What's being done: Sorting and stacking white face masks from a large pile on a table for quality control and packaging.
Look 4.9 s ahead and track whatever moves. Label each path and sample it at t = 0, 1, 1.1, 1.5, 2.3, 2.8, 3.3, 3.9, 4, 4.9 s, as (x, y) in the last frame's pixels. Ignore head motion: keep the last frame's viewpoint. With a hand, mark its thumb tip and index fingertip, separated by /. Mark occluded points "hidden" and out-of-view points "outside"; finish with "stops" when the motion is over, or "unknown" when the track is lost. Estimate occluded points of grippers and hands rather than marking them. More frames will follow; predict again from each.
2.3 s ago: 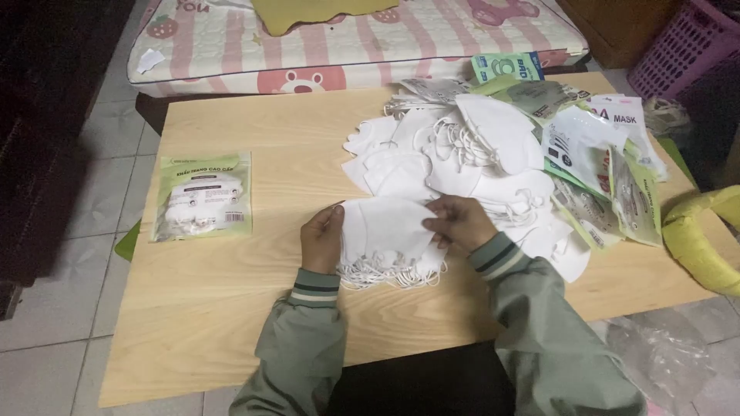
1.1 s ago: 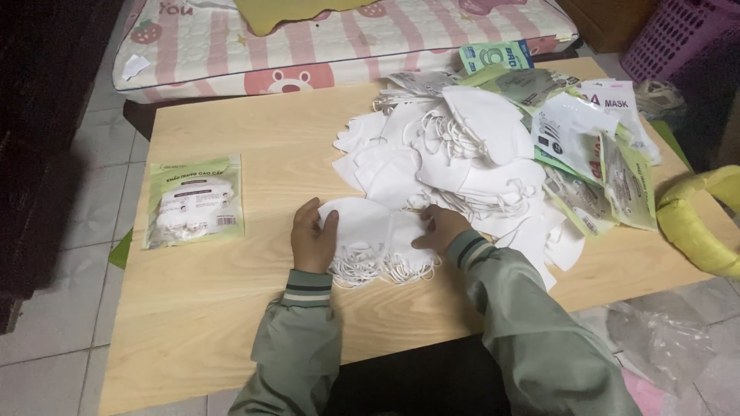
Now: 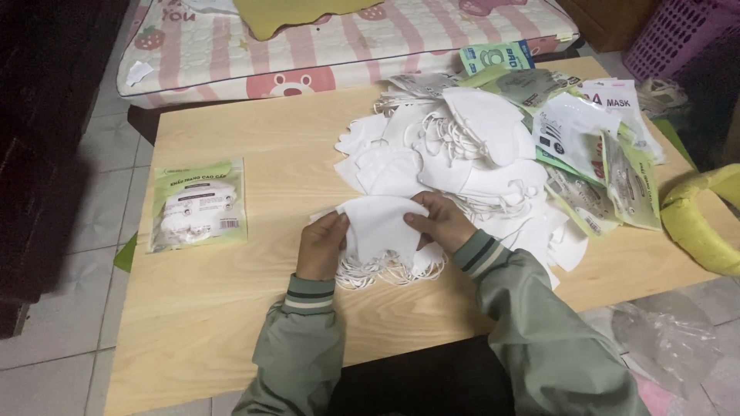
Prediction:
white folded face mask: (379, 228) (361, 218) (361, 218) (362, 220) hidden hidden hidden hidden hidden hidden
white folded face mask: hidden (414, 235) (415, 235) (417, 237) (378, 228) (364, 221) (361, 220) (359, 219) (358, 219) hidden
white folded face mask: hidden hidden hidden hidden hidden hidden (420, 238) (443, 206) (442, 207) (399, 214)
left hand: (343, 219)/(350, 213) (328, 210)/(333, 202) (329, 211)/(334, 203) (331, 213)/(336, 204) (343, 217)/(351, 209) (334, 214)/(339, 207) (333, 213)/(336, 206) (332, 214)/(336, 207) (334, 214)/(337, 207) (339, 212)/(346, 207)
right hand: (405, 217)/(407, 211) (418, 242)/(425, 223) (421, 240)/(425, 228) (424, 239)/(427, 220) (393, 233)/(396, 221) (405, 231)/(412, 211) (428, 235)/(435, 216) (461, 202)/(463, 191) (465, 200)/(462, 189) (421, 209)/(422, 199)

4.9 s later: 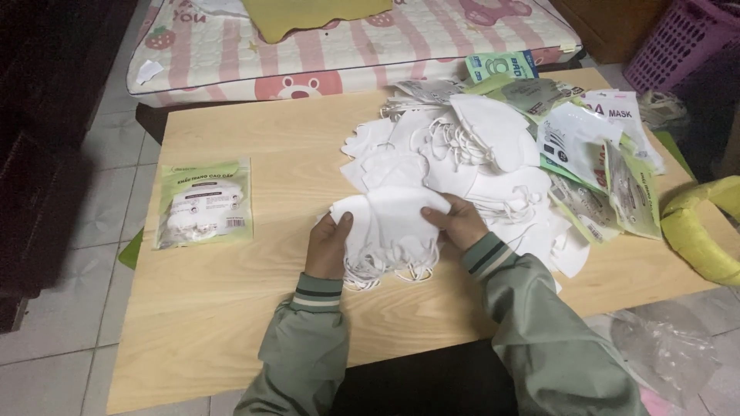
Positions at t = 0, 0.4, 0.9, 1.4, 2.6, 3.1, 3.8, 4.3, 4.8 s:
stack of white face masks: (362, 237) (364, 243) (367, 237) (371, 241) (366, 232) (378, 242) (369, 232) (368, 231) (372, 239)
white folded face mask: (405, 217) (399, 217) (417, 206) (385, 218) (361, 211) hidden hidden hidden hidden
white folded face mask: hidden hidden hidden hidden (436, 201) (383, 229) (369, 218) (366, 215) hidden
white folded face mask: hidden hidden hidden hidden hidden hidden (426, 234) (440, 207) (395, 217)
left hand: (346, 213)/(352, 209) (349, 216)/(356, 213) (353, 218)/(358, 214) (350, 216)/(357, 212) (338, 212)/(342, 203) (365, 222)/(362, 211) (347, 216)/(331, 186) (347, 218)/(352, 206) (351, 213)/(352, 204)
right hand: (426, 213)/(427, 202) (426, 207)/(425, 198) (449, 192)/(444, 187) (416, 208)/(416, 204) (466, 195)/(465, 190) (406, 225)/(408, 222) (441, 227)/(445, 211) (474, 196)/(472, 190) (434, 203)/(434, 202)

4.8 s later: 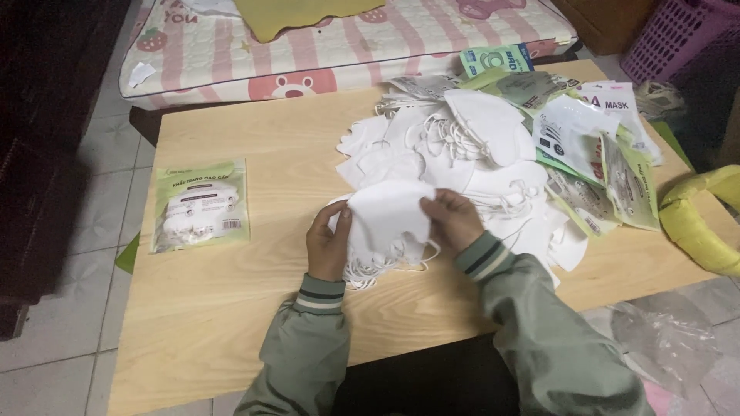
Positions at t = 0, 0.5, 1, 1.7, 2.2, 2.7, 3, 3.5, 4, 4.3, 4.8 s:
stack of white face masks: (368, 238) (363, 229) (359, 228) (363, 232) (369, 235) (369, 232) (376, 236) (399, 270) (400, 298) (397, 293) (404, 277)
white folded face mask: (390, 215) (361, 212) (354, 210) (352, 216) hidden hidden hidden hidden hidden hidden hidden
white folded face mask: hidden hidden (424, 234) (413, 201) (371, 223) (420, 181) (376, 225) hidden hidden hidden hidden
left hand: (345, 212)/(346, 203) (336, 212)/(319, 193) (334, 213)/(331, 203) (337, 210)/(341, 203) (341, 217)/(343, 207) (333, 221)/(340, 207) (352, 221)/(347, 207) (381, 245)/(380, 227) (387, 313)/(390, 286) (397, 305)/(375, 267) (400, 291)/(391, 283)
right hand: (429, 199)/(429, 199) (419, 225)/(430, 217) (442, 225)/(449, 199) (447, 200)/(451, 176) (406, 220)/(404, 205) (462, 184)/(464, 175) (411, 220)/(410, 207) (417, 260)/(402, 249) (419, 307)/(419, 284) (425, 308)/(421, 276) (425, 291)/(433, 263)

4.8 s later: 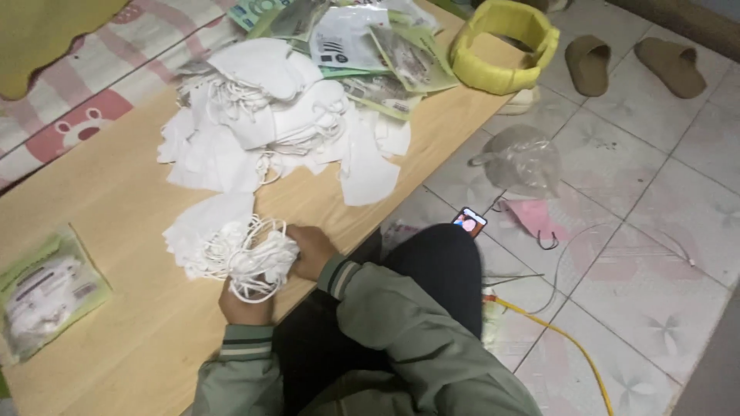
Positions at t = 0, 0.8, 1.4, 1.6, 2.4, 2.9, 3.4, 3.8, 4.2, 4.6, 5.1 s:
stack of white face masks: (261, 261) (257, 275) (271, 265) (270, 267) (267, 263) (273, 269) (262, 274) (265, 275) (260, 288) stops
left hand: (269, 275)/(259, 272) (271, 282)/(252, 278) (280, 279)/(259, 272) (276, 273)/(253, 273) (276, 277)/(255, 277) (278, 278)/(265, 277) (270, 288)/(252, 279) (259, 298)/(224, 270) (253, 293)/(241, 275) (247, 293)/(241, 272) (241, 286)/(235, 267)
right hand: (281, 263)/(277, 235) (275, 281)/(274, 241) (268, 282)/(278, 237) (269, 280)/(280, 237) (285, 268)/(289, 248) (289, 271)/(288, 249) (276, 282)/(276, 260) (290, 277)/(287, 258) (299, 285)/(289, 264) (303, 272)/(288, 257) (298, 269)/(290, 258)

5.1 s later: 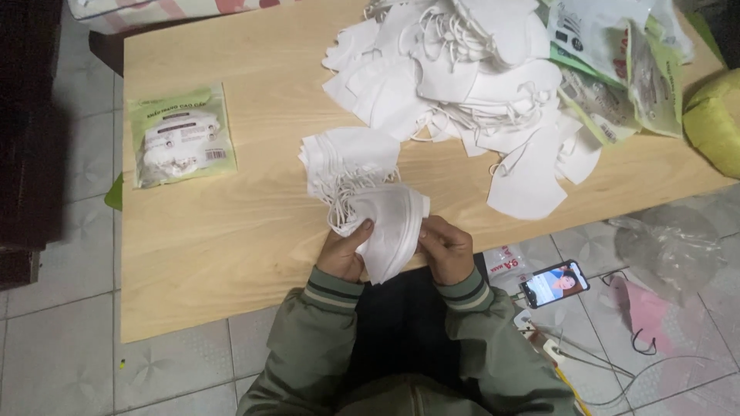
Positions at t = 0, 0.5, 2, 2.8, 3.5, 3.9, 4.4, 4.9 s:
stack of white face masks: (384, 228) (383, 228) (382, 177) stops
left hand: (366, 221)/(364, 198) (363, 223)/(363, 202) (365, 175)/(367, 165) stops
right hand: (424, 232)/(423, 218) (426, 228)/(428, 197) (418, 184)/(422, 155) (431, 179)/(417, 168) (424, 182)/(414, 170) (417, 182)/(421, 155) (422, 185)/(415, 167) (422, 188)/(415, 171)

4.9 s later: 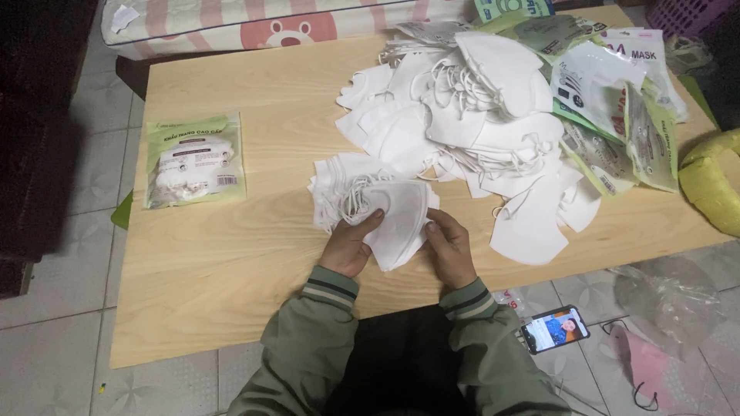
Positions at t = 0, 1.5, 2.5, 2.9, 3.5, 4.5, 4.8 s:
stack of white face masks: (393, 217) (395, 220) (406, 219) (439, 250) (248, 252) (422, 277) (417, 286)
green and clear mask pouch: (650, 139) (650, 139) (662, 138) (702, 121) (380, 242) (354, 241) (342, 265)
left hand: (381, 213)/(381, 204) (382, 215)/(381, 205) (409, 230)/(383, 203) (401, 263)/(421, 222) (301, 272)/(244, 239) (394, 270)/(392, 255) (378, 276)/(375, 261)
right hand: (430, 227)/(424, 211) (425, 225)/(436, 191) (627, 202)/(635, 176) (648, 198)/(689, 164) (324, 302)/(315, 268) (440, 286)/(437, 255) (428, 289)/(431, 269)

